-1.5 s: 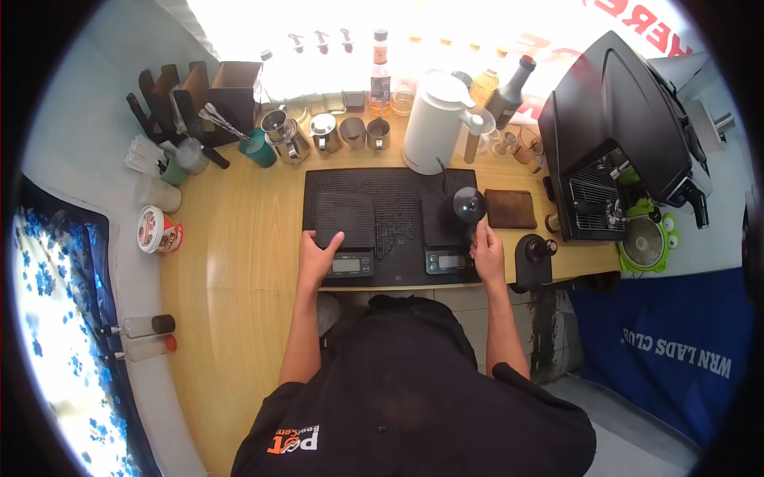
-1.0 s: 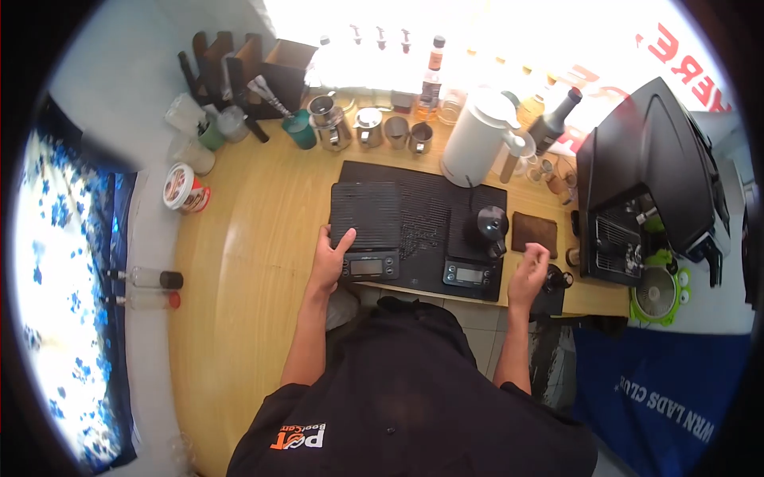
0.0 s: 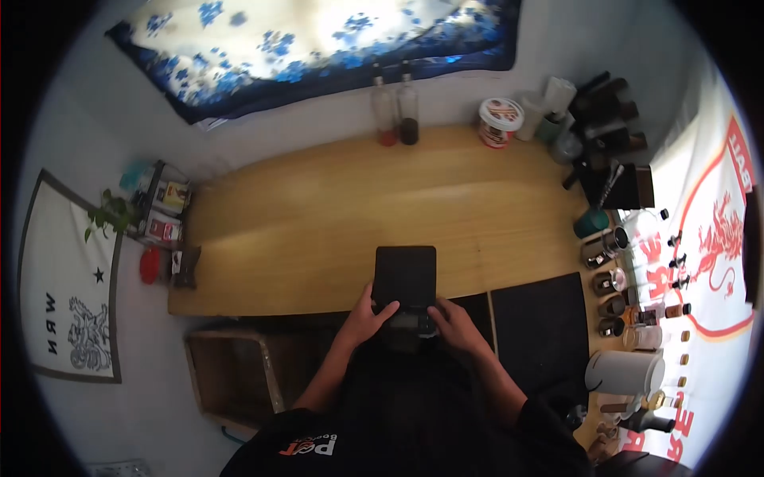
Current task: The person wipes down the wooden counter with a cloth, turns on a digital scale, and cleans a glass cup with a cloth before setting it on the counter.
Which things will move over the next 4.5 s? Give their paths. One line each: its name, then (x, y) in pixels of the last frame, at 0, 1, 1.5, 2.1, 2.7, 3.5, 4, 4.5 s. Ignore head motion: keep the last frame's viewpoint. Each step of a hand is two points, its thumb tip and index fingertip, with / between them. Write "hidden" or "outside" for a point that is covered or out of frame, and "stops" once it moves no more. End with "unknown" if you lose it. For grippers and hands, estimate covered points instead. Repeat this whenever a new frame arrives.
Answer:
black digital scale: (405, 290) (337, 246) stops
left hand: (395, 302)/(383, 281) (330, 285)/(311, 242) (328, 285)/(310, 243) (311, 258)/(311, 248) (285, 263)/(293, 262) (304, 270)/(301, 280) (308, 275)/(305, 275) (310, 276)/(307, 276)
right hand: (430, 310)/(435, 316) (353, 260)/(362, 258) (355, 270)/(362, 255) (343, 280)/(351, 262) (324, 301)/(324, 292) (369, 268)/(371, 262) (355, 286)/(355, 264) (352, 291)/(355, 262)

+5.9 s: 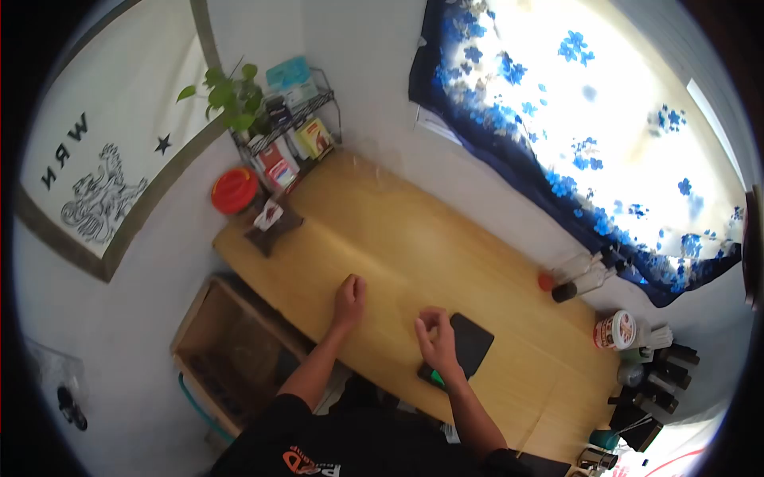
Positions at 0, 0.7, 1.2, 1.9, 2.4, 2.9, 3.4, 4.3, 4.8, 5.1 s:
clear glass cup: (388, 173) (389, 171) (396, 229) (423, 405) (444, 476) outside outside outside outside outside
left hand: (365, 280)/(363, 285) (368, 262)/(367, 270) (369, 259)/(366, 266) (406, 407)/(432, 402) (432, 473)/(449, 471) outside outside outside outside outside
right hand: (422, 318)/(427, 315) (385, 179)/(390, 174) (396, 245)/(397, 244) (428, 439)/(440, 422) outside outside outside outside outside outside

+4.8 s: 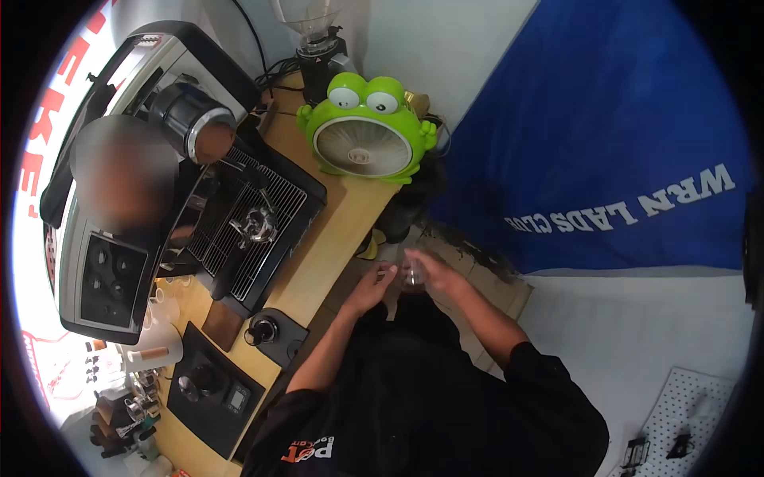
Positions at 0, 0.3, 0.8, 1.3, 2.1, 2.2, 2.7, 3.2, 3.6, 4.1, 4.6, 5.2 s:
clear glass cup: (413, 273) (421, 224) (414, 264) (400, 283) (351, 309) (350, 307) (344, 306) (334, 302) (333, 304) (332, 306) (339, 311) (338, 318)
grey and yellow cloth: (372, 243) (372, 243) (372, 243) (372, 243) (382, 259) (392, 254) (377, 260) (380, 260) (381, 258) (392, 250) (387, 259) (330, 295)
left hand: (394, 273)/(393, 270) (389, 278)/(390, 282) (390, 250)/(406, 246) (407, 277)/(389, 271) (356, 306)/(335, 289) (353, 304)/(334, 287) (349, 304)/(330, 283) (340, 302)/(320, 281) unknown
right hand: (407, 250)/(403, 255) (409, 202)/(411, 215) (402, 259)/(397, 253) (394, 246)/(382, 263) (380, 231)/(393, 241) (387, 220)/(393, 235) (370, 236)/(377, 246) (371, 240)/(367, 247) (375, 232)/(370, 242) (395, 222)/(388, 229) (386, 231)/(378, 238) (317, 283)/(291, 280)

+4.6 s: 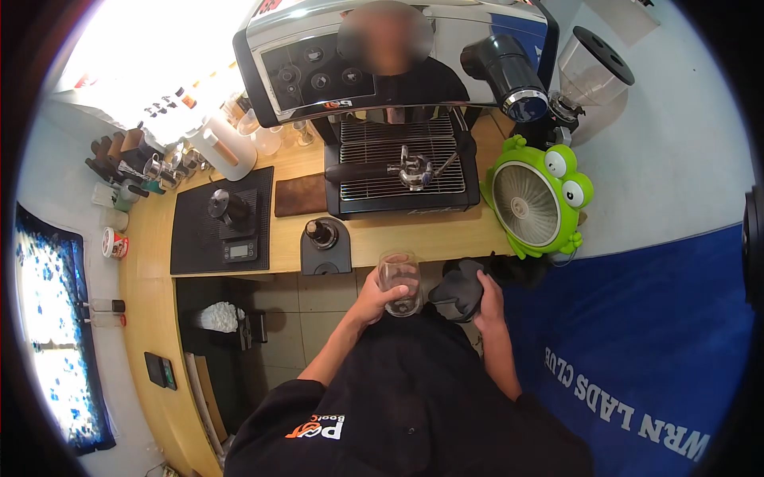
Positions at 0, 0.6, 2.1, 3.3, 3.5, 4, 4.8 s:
grey and yellow cloth: (457, 290) (415, 269) (425, 291) (430, 268) (430, 270) (426, 273) (427, 290)
left hand: (406, 288)/(405, 258) (413, 298)/(411, 261) (416, 324)/(421, 303) (414, 306)/(427, 273) (414, 306)/(426, 271) (408, 306)/(416, 285) (413, 320)/(421, 295)
right hand: (481, 272)/(470, 270) (427, 252)/(410, 230) (411, 278)/(410, 264) (415, 257)/(404, 239) (411, 254)/(405, 240) (407, 257)/(403, 246) (411, 273)/(406, 263)

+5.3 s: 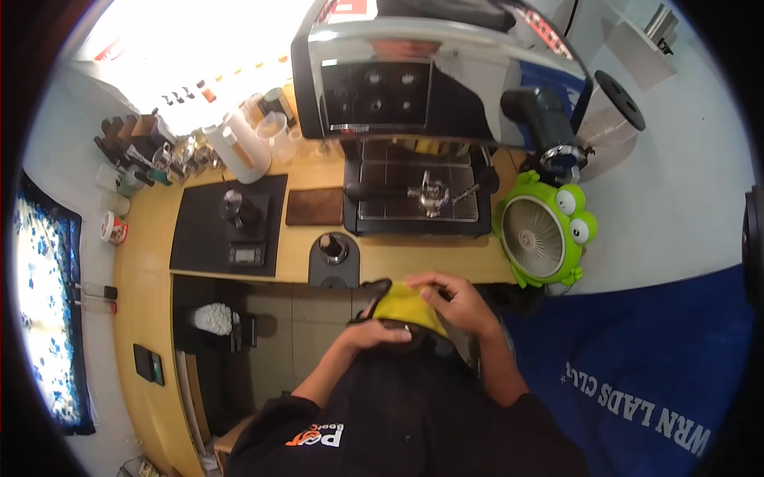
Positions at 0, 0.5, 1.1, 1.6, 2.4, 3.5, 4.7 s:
clear glass cup: (400, 330) (381, 307) (318, 321) (299, 318) (313, 320) (315, 337) (360, 319)
grey and yellow cloth: (408, 310) (376, 281) (340, 270) (283, 275) (312, 294) (317, 320) (417, 268)
left hand: (407, 336)/(416, 308) (393, 319)/(381, 288) (316, 344)/(338, 298) (287, 325)/(326, 298) (322, 344)/(318, 296) (317, 363)/(325, 324) (374, 353)/(365, 290)
right hand: (420, 293)/(414, 286) (371, 290)/(380, 285) (372, 240)/(353, 238) (309, 291)/(310, 285) (316, 298)/(324, 289) (317, 309)/(322, 302) (446, 265)/(441, 240)

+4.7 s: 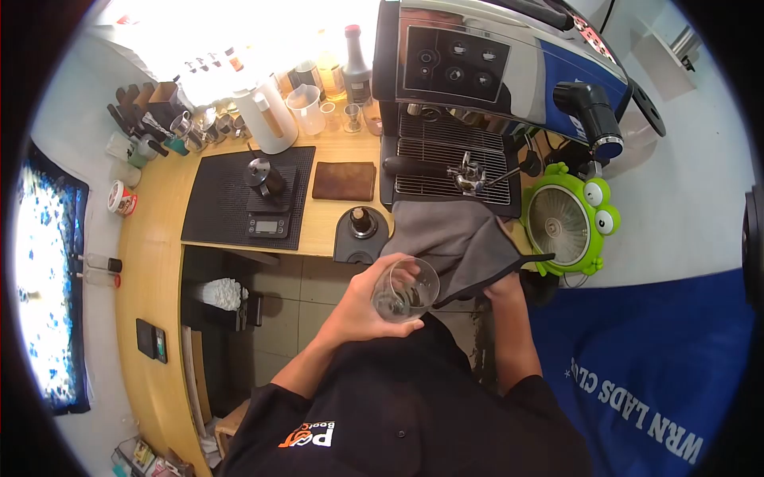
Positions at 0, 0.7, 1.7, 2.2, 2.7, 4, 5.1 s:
clear glass cup: (405, 290) (436, 316) (440, 308) (475, 285) (529, 308) (495, 317) (463, 300)
grey and yellow cloth: (456, 244) (442, 254) (449, 259) (451, 244) (502, 338) (530, 320) (478, 290)
left hand: (417, 326)/(412, 260) (459, 317)/(434, 272) (465, 314)/(437, 273) (486, 308)/(482, 247) (530, 333)/(536, 293) (505, 322)/(509, 317) (473, 313)/(473, 297)
right hand: (486, 242)/(480, 219) (469, 294)/(456, 244) (433, 284)/(429, 254) (475, 275)/(459, 253) (509, 325)/(501, 314) (545, 318)/(538, 308) (474, 285)/(471, 269)

